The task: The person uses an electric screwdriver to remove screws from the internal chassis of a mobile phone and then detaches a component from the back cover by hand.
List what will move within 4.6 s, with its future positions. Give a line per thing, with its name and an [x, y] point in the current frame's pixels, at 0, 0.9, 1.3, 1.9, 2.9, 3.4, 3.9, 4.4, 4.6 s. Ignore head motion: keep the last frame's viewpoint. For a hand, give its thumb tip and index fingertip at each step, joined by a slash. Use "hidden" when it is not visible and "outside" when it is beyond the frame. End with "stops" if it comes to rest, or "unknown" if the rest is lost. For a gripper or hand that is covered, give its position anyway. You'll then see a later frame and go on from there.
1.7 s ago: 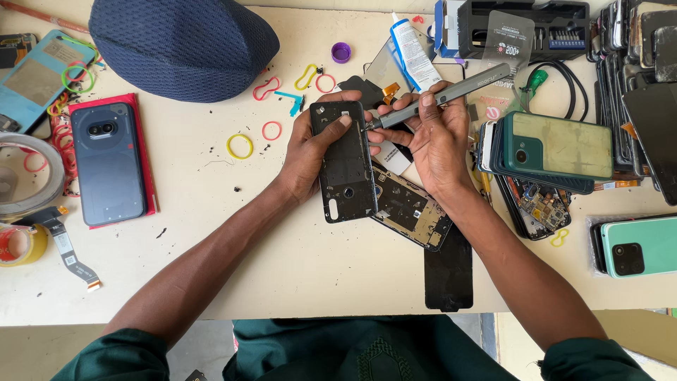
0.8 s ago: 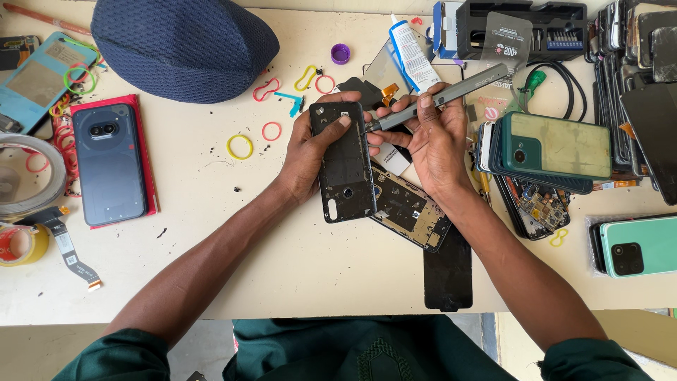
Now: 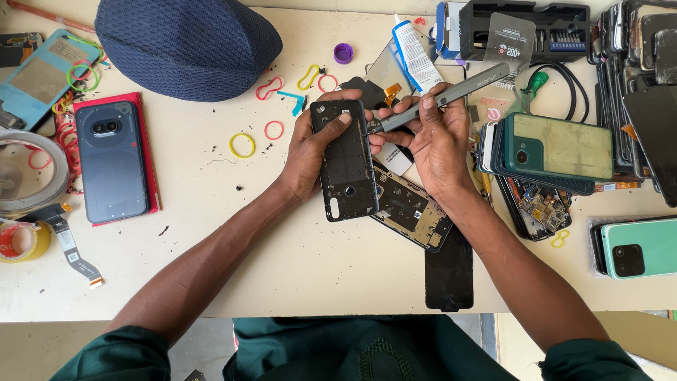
black phone back cover: [345, 160] [342, 161] [341, 161] [342, 158] [348, 150] [348, 144] [352, 136] [347, 130] [344, 131]
grey electric screwdriver: [439, 99] [438, 98] [438, 100] [437, 100] [445, 99] [450, 98] stops
left hand: [346, 116]/[357, 94] [338, 113]/[355, 98] [338, 112]/[354, 96] [336, 111]/[351, 93] [358, 133]/[356, 112] [357, 120]/[360, 107] [368, 136]/[360, 103] [357, 122]/[348, 94] [353, 120]/[346, 93]
right hand: [426, 98]/[422, 98] [423, 100]/[422, 98] [422, 101]/[422, 100] [422, 102]/[422, 99] [432, 96]/[429, 94] [434, 98]/[433, 93] [439, 95]/[440, 89] [434, 99]/[435, 94] [432, 101]/[435, 93]

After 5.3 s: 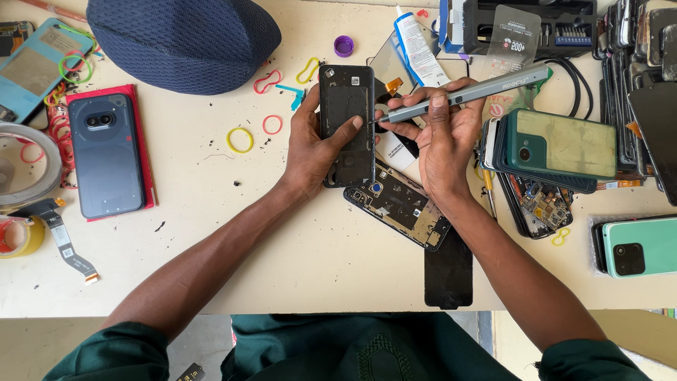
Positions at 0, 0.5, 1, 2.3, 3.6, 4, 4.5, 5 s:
left hand: [359, 123]/[344, 86] [362, 124]/[352, 91] [359, 126]/[347, 86] [359, 126]/[347, 90] [288, 89]/[357, 89] [284, 92]/[355, 92] [305, 85]/[359, 92] [345, 104]/[355, 96]

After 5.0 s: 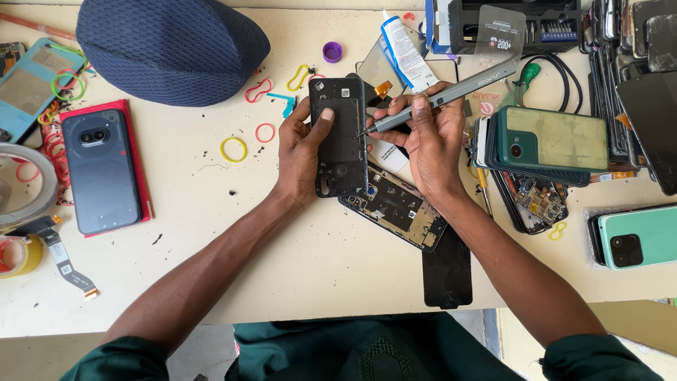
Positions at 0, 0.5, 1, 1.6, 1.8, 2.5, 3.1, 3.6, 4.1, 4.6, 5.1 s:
left hand: [331, 111]/[341, 102] [329, 112]/[336, 100] [330, 108]/[338, 97] [327, 108]/[334, 97] stops

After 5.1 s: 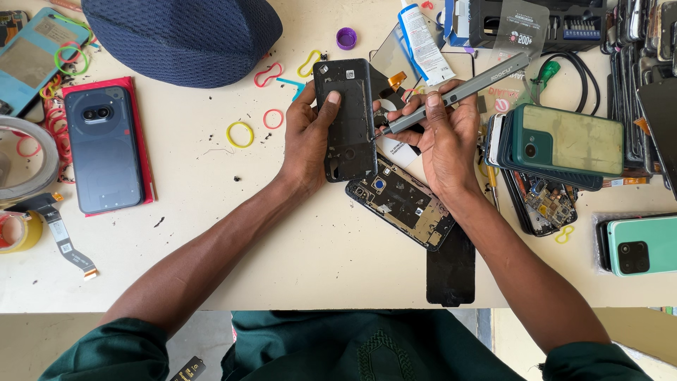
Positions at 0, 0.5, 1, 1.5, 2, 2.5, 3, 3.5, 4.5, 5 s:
right hand: [432, 96]/[433, 93] [431, 96]/[435, 91] [429, 97]/[434, 92] [428, 99]/[434, 91] [426, 100]/[434, 92] [423, 103]/[430, 94] [421, 103]/[430, 95] [420, 102]/[429, 95] stops

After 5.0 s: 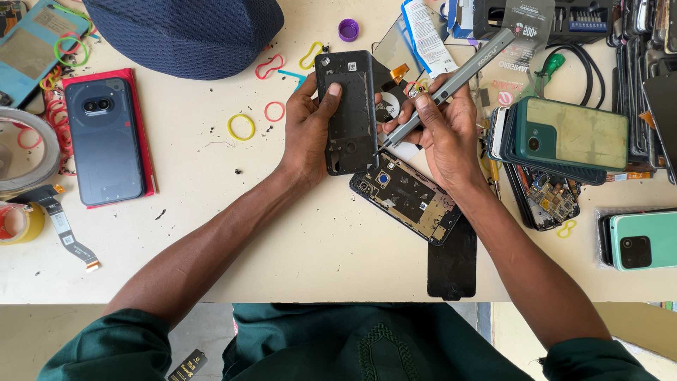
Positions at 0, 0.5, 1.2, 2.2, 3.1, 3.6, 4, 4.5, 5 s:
black phone back cover: [346, 112] [346, 112] [348, 111] [340, 103] [349, 160] [345, 171] [340, 179] [332, 169] [328, 163]
grey electric screwdriver: [447, 90] [445, 89] [428, 98] [409, 78] stops
left hand: [338, 86]/[350, 71] [337, 84]/[349, 71] [332, 77]/[350, 68] [321, 80]/[334, 65] [365, 145]/[403, 94] [362, 158]/[388, 84] [361, 170]/[382, 84] [360, 142]/[404, 102] [357, 105]/[406, 122]
right hand: [419, 99]/[428, 90] [420, 96]/[426, 90] [416, 112]/[425, 92] [365, 156]/[383, 152] [386, 105]/[385, 98] [380, 113]/[380, 107] [379, 128]/[382, 123] [397, 115]/[392, 108] [395, 122]/[387, 114]

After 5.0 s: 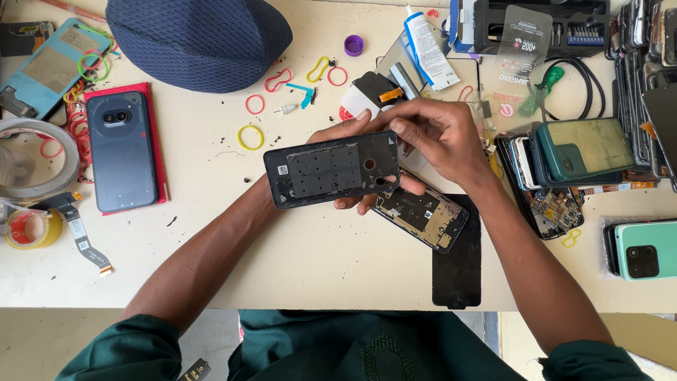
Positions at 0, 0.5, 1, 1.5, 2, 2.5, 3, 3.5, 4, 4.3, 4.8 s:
black phone back cover: [332, 169] [345, 114] [347, 119] [345, 115] [354, 125] [358, 137] [375, 153] [376, 157] [385, 166] [394, 179] [375, 180]
left hand: [360, 114]/[407, 130] [367, 132]/[397, 133] [377, 137]/[383, 98] [363, 122]/[351, 90] [375, 136]/[371, 104] [360, 118]/[357, 106] [367, 115]/[354, 124] [370, 116]/[360, 123] [377, 130]/[374, 119] [388, 148]/[378, 122] [356, 149]/[347, 121]
right hand: [396, 130]/[389, 122] [413, 113]/[406, 105] [399, 132]/[401, 139] [393, 120]/[386, 123] [389, 124]/[388, 130] [392, 127]/[398, 144] [383, 121]/[393, 139] [384, 124]/[379, 117] [381, 118]/[390, 137] [383, 115]/[389, 128] [406, 136]/[404, 130]

